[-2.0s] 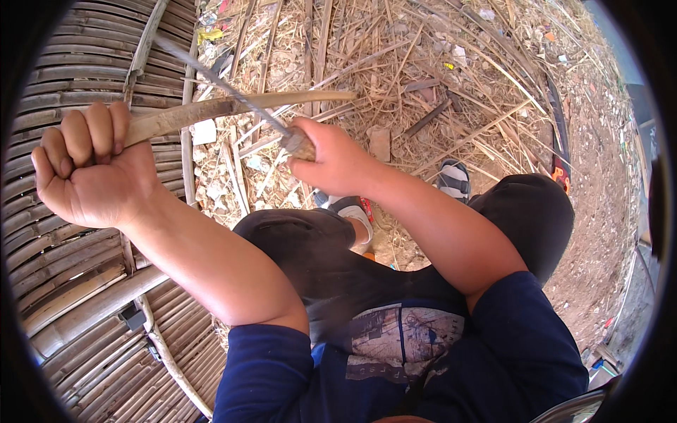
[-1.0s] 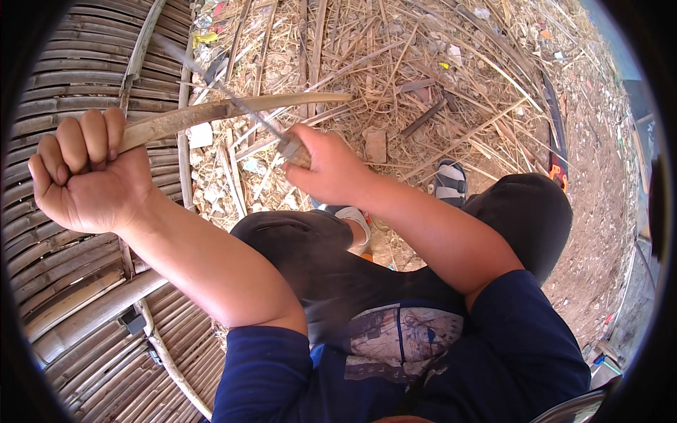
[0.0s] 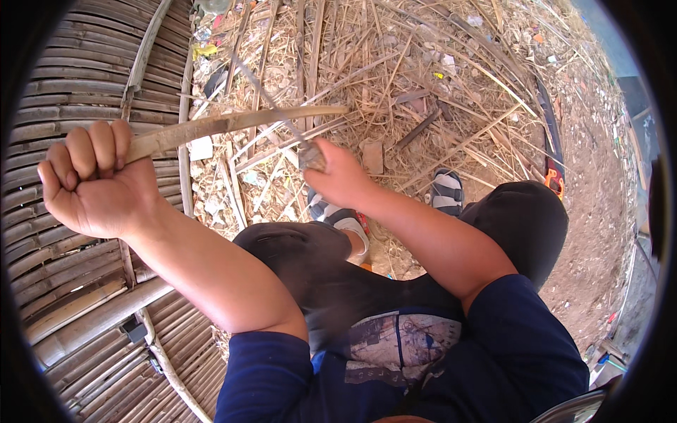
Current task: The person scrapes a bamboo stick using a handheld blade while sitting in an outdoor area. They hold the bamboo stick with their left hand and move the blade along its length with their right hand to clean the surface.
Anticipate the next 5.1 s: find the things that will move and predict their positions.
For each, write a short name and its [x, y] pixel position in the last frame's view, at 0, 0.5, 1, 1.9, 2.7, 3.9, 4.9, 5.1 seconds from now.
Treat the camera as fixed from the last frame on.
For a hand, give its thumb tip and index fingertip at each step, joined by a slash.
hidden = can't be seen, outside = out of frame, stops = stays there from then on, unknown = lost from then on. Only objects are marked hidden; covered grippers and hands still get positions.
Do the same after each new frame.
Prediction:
long knife with wooden handle: [279, 113] [343, 127] [334, 127] [269, 115] [306, 109] [314, 124] [248, 150] [237, 157]
left hand: [47, 167]/[76, 189] [50, 169]/[78, 190] [47, 167]/[75, 188] [48, 166]/[76, 186] [47, 160]/[76, 181] [58, 157]/[73, 164] [60, 161]/[75, 170] [59, 169]/[75, 174]
right hand: [308, 172]/[312, 155] [347, 168]/[353, 160] [337, 167]/[343, 153] [305, 174]/[308, 153] [327, 166]/[332, 150] [327, 173]/[334, 161] [305, 195]/[304, 175] [292, 206]/[292, 186]

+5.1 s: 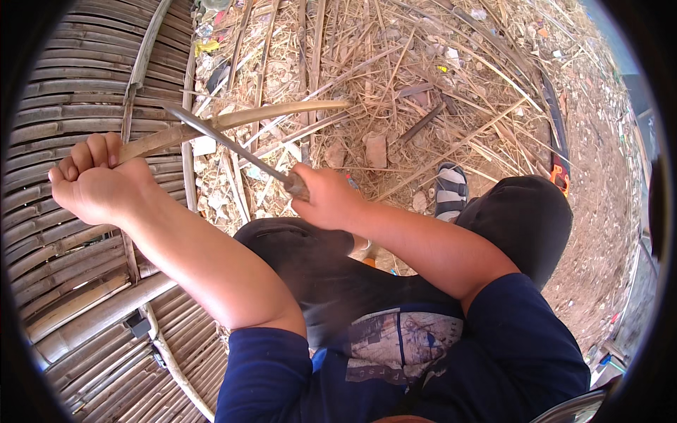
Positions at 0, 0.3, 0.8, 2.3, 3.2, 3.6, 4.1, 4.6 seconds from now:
split bamboo stick: [218, 123] [221, 119] [220, 119] [220, 119] [220, 121] [231, 117] stops
long knife with wooden handle: [239, 150] [219, 134] [232, 126] [225, 110] [325, 113] [281, 94] [225, 109] [282, 112]
left hand: [61, 165]/[77, 170] [57, 155]/[74, 164] [54, 154]/[76, 164] [58, 153]/[75, 165] [54, 166]/[78, 184] [36, 177]/[66, 200] [34, 187]/[64, 208] [38, 168]/[66, 190]
right hand: [295, 199]/[295, 179] [290, 190]/[288, 167] [292, 184]/[293, 162] [295, 177]/[299, 156] [337, 154]/[341, 144] [316, 156]/[314, 148] [289, 173]/[289, 149] [305, 161]/[309, 144]

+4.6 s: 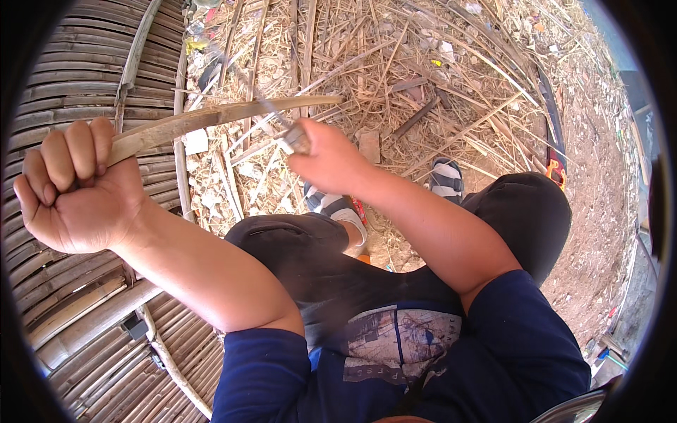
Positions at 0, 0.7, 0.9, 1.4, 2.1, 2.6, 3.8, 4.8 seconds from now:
long knife with wooden handle: [270, 110] [225, 110] [308, 108] [243, 111] [292, 111] [305, 118] [251, 111] [283, 96]
left hand: [26, 182]/[54, 201] [32, 169]/[53, 187] [40, 167]/[57, 184] [39, 169]/[57, 180] [41, 168]/[60, 182] [33, 167]/[57, 188] [38, 174]/[61, 194] [29, 174]/[57, 194]
right hand: [294, 159]/[299, 142] [290, 167]/[292, 148] [322, 157]/[329, 144] [289, 173]/[290, 153] [310, 171]/[318, 157] [314, 169]/[319, 152] [293, 177]/[297, 161] [302, 159]/[306, 143]

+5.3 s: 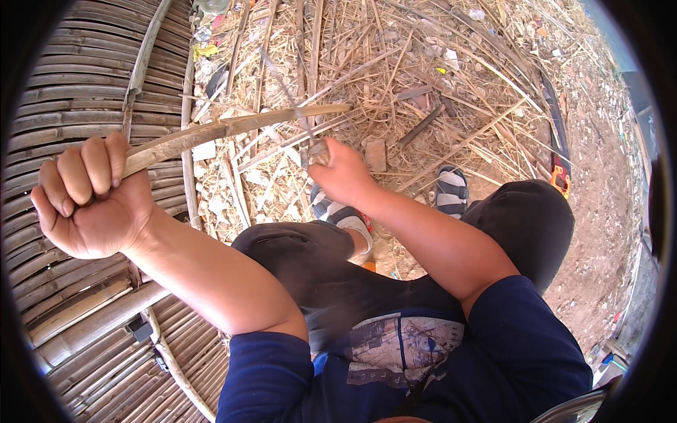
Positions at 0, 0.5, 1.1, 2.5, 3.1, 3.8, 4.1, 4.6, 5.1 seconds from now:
long knife with wooden handle: [294, 108] [266, 104] [264, 98] [298, 114] [303, 120] [307, 116] [256, 109] [267, 116] [296, 120]
left hand: [38, 196]/[68, 210] [44, 212]/[73, 223] [41, 208]/[70, 223] [57, 168]/[73, 187] [55, 168]/[73, 182] [53, 166]/[73, 181] [52, 164]/[71, 182] [53, 162]/[72, 178] [56, 169]/[72, 179]
right hand: [315, 169]/[320, 154] [314, 167]/[309, 144] [311, 167]/[305, 150] [321, 169]/[329, 156] [322, 172]/[330, 159] [324, 170]/[332, 159] [301, 175]/[307, 159] [300, 173]/[307, 156] [317, 173]/[326, 165]

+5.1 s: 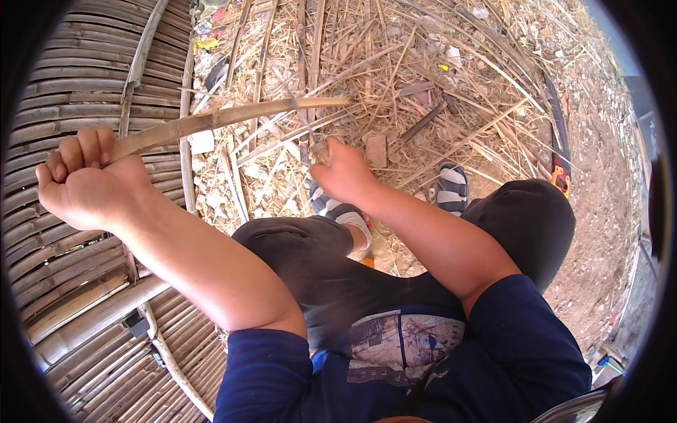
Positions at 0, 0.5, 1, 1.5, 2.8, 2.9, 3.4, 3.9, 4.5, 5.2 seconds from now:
long knife with wooden handle: [297, 113] [325, 119] [303, 115] [274, 103] [261, 109] [279, 109] [256, 103] [272, 116] [264, 117] [215, 122]
right hand: [317, 167]/[327, 159] [333, 172]/[340, 159] [320, 164]/[327, 148] [307, 167]/[314, 148] [293, 174]/[303, 157] [304, 172]/[315, 157] [294, 173]/[301, 154] [295, 174]/[303, 155] [285, 178]/[294, 160] [278, 192]/[280, 167]

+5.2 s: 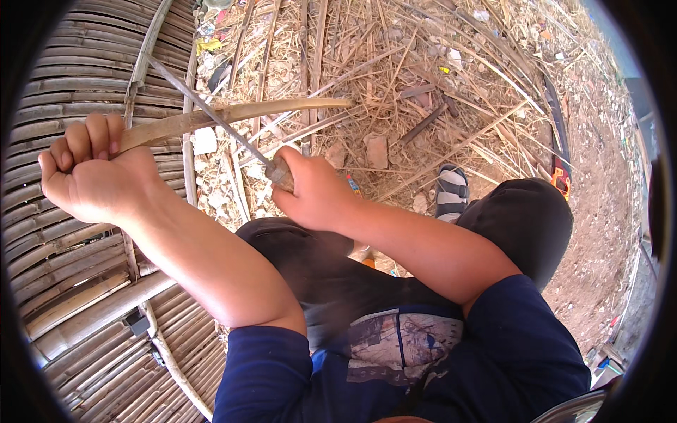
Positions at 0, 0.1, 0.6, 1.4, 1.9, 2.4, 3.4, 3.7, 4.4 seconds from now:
split bamboo stick: [220, 115] [224, 114] [226, 110] [232, 110] [236, 113] [234, 108] [225, 117] stops
long knife with wooden handle: [220, 122] [225, 120] [245, 107] [269, 95] [290, 93] [309, 95] [315, 111] [245, 119] [249, 118]
left hand: [54, 149]/[73, 164] [56, 145]/[74, 159] [55, 140]/[73, 153] [49, 141]/[71, 164] [37, 179]/[71, 195] [38, 163]/[69, 184] [60, 151]/[76, 162] [68, 168]/[76, 171] [60, 163]/[75, 167]
right hand: [281, 190]/[283, 166] [291, 180]/[294, 155] [292, 171]/[294, 150] [307, 162]/[310, 146] [321, 154]/[322, 138] [329, 153]/[334, 136] [330, 165]/[340, 155] [295, 182]/[300, 163] [295, 182]/[299, 160]

